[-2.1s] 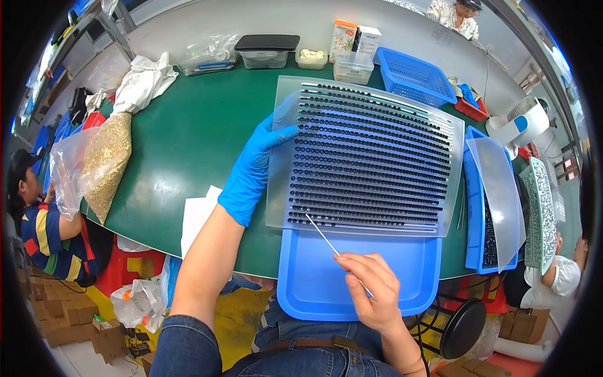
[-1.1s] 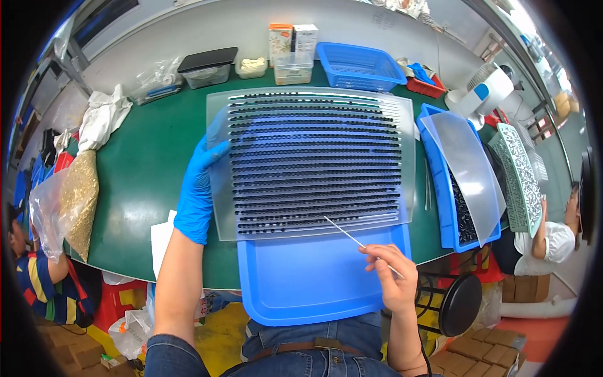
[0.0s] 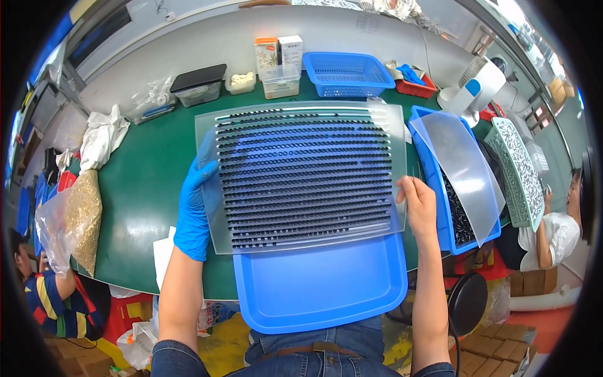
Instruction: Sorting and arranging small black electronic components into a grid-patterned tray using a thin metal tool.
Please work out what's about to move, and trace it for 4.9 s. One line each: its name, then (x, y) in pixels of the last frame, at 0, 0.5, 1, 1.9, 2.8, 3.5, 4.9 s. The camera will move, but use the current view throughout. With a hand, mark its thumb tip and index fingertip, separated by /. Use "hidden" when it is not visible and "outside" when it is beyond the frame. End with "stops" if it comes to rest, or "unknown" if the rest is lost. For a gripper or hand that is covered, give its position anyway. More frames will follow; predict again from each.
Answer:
translucent grid tray with rows of black components: (303, 178) (301, 179) (303, 180) (291, 192) stops
thin metal tool: hidden hidden hidden (392, 253) (423, 248) (401, 252) (405, 242)
left hand: (215, 164)/(219, 130) (214, 168)/(218, 129) (208, 158)/(216, 133) (192, 171)/(208, 152) (188, 170)/(202, 154) (192, 171)/(200, 151) (196, 168)/(202, 142)
right hand: (404, 179)/(395, 186) (407, 183)/(399, 191) (408, 181)/(400, 186) (417, 260)/(390, 255) (435, 254)/(420, 254) (412, 257)/(399, 258) (418, 252)/(405, 248)

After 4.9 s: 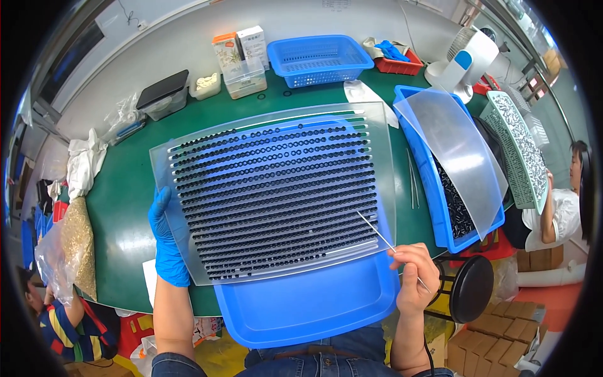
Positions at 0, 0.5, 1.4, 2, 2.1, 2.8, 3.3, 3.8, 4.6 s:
translucent grid tray with rows of black components: (275, 194) (286, 193) (288, 195) (282, 196) (278, 194) (272, 155) stops
left hand: (165, 190)/(171, 158) (172, 187)/(176, 148) (196, 179)/(199, 156) (189, 175)/(202, 163) (179, 173)/(190, 160) (280, 257)/(290, 230) (341, 290)/(346, 286) (370, 335)/(383, 329) (318, 314)/(332, 310)
right hand: (407, 263)/(394, 256) (419, 267)/(401, 257) (393, 195)/(387, 184) (429, 206)/(420, 205) (403, 211)/(400, 204) (387, 265)/(389, 252) (370, 305)/(377, 283) (392, 281)/(392, 263) (338, 265)/(343, 241)

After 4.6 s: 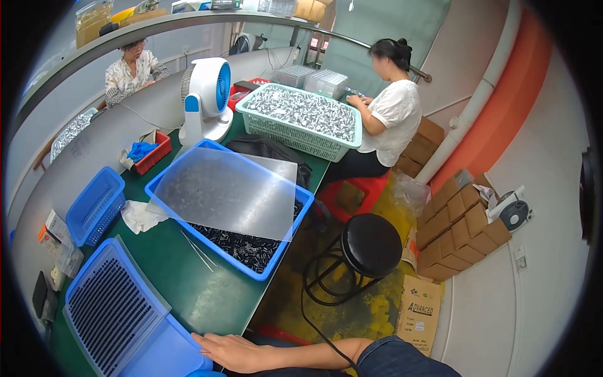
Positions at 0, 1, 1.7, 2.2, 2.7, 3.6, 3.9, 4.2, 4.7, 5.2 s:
thin metal tool: hidden (187, 294) (216, 302) (250, 346) (232, 349) (245, 333) (235, 350) (236, 351) (240, 346) (235, 352)
left hand: outside (187, 342)/(185, 338) (183, 343)/(179, 337) (185, 339)/(183, 329) (186, 340)/(184, 330) (190, 342)/(186, 334) stops
right hand: (204, 352)/(194, 333) (194, 306)/(175, 286) (202, 304)/(191, 303) (236, 341)/(235, 345) (216, 351)/(211, 346) (227, 333)/(221, 330) (218, 350)/(212, 347) (218, 351)/(212, 347) (220, 344)/(215, 340) (215, 352)/(210, 347)

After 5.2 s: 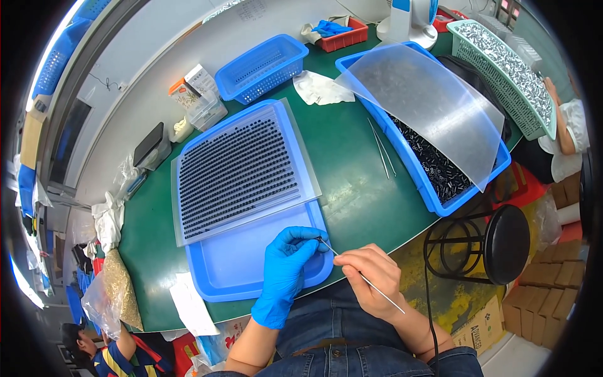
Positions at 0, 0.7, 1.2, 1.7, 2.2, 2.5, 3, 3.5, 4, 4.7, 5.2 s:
thin metal tool: (363, 276) (371, 268) (363, 272) (357, 281) (361, 272) (364, 274) (371, 265) (357, 256) (374, 232) (378, 229) (401, 232)
small black component: (318, 238) (315, 235) (317, 236) (316, 235) (315, 235) (317, 236) (314, 235) (315, 239) hidden hidden (379, 215)
left hand: (314, 241)/(315, 232) (311, 238)/(311, 231) (313, 240)/(315, 231) (310, 238)/(310, 231) (311, 238)/(312, 229) (313, 239)/(314, 230) (308, 238)/(310, 227) (308, 241)/(315, 230) (309, 241)/(313, 226) (296, 252)/(301, 240) (293, 249)/(300, 240)
right hand: (341, 266)/(341, 258) (352, 254)/(350, 247) (344, 261)/(340, 255) (338, 260)/(336, 252) (344, 261)/(340, 256) (344, 264)/(340, 260) (357, 252)/(354, 245) (338, 252)/(336, 240) (369, 226)/(367, 222) (370, 225)/(368, 216) (386, 218)/(378, 213)

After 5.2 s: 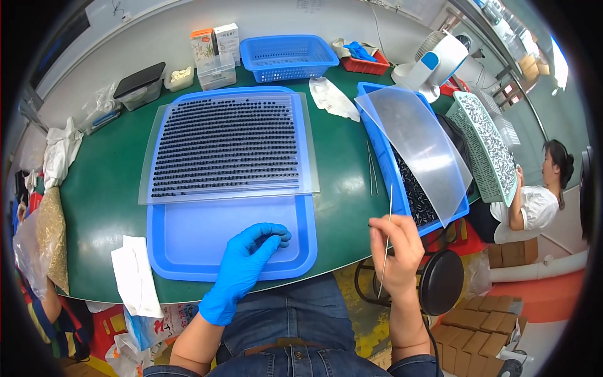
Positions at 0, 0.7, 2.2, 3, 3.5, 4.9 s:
translucent grid tray with rows of black components: (228, 149) (228, 149) (228, 149) (228, 149) (231, 146) (254, 160)
thin metal tool: (386, 242) (305, 254) (272, 190) (341, 194) hidden hidden
small black component: (370, 224) (279, 248) hidden hidden hidden hidden
shallow blue plastic tray: (230, 180) (230, 180) (230, 180) (230, 180) (230, 180) (258, 192)
left hand: (276, 238)/(284, 230) (273, 253)/(271, 240) (120, 232)/(119, 225) (120, 170)/(127, 165) (149, 137)/(154, 132) (174, 143)/(179, 149)
right hand: (373, 228)/(372, 221) (284, 253)/(282, 244) (267, 186)/(261, 179) (350, 172)/(340, 164) (322, 143)/(325, 136) (348, 149)/(345, 150)

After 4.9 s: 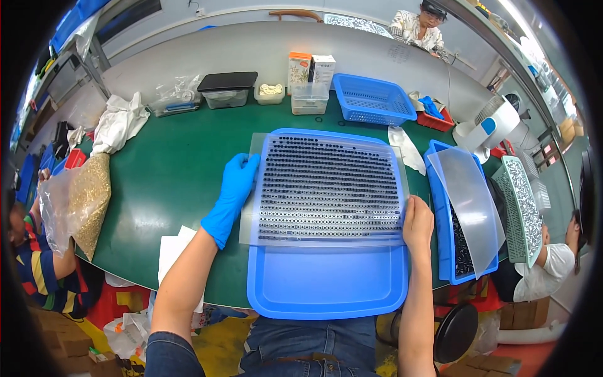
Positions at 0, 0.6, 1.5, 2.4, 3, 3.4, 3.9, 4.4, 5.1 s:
thin metal tool: hidden (421, 236) (431, 233) (391, 222) (368, 211) (299, 213) (320, 209) (444, 221) (442, 241)
left hand: (255, 155)/(257, 161) (247, 154)/(264, 135) unknown
right hand: (413, 199)/(409, 199) (424, 203)/(422, 196) (434, 216)/(432, 206) (382, 244)/(393, 215) (372, 218)/(361, 215) (303, 225)/(292, 210) (323, 221)/(315, 205) (445, 219)/(432, 211) (433, 226)/(424, 217)

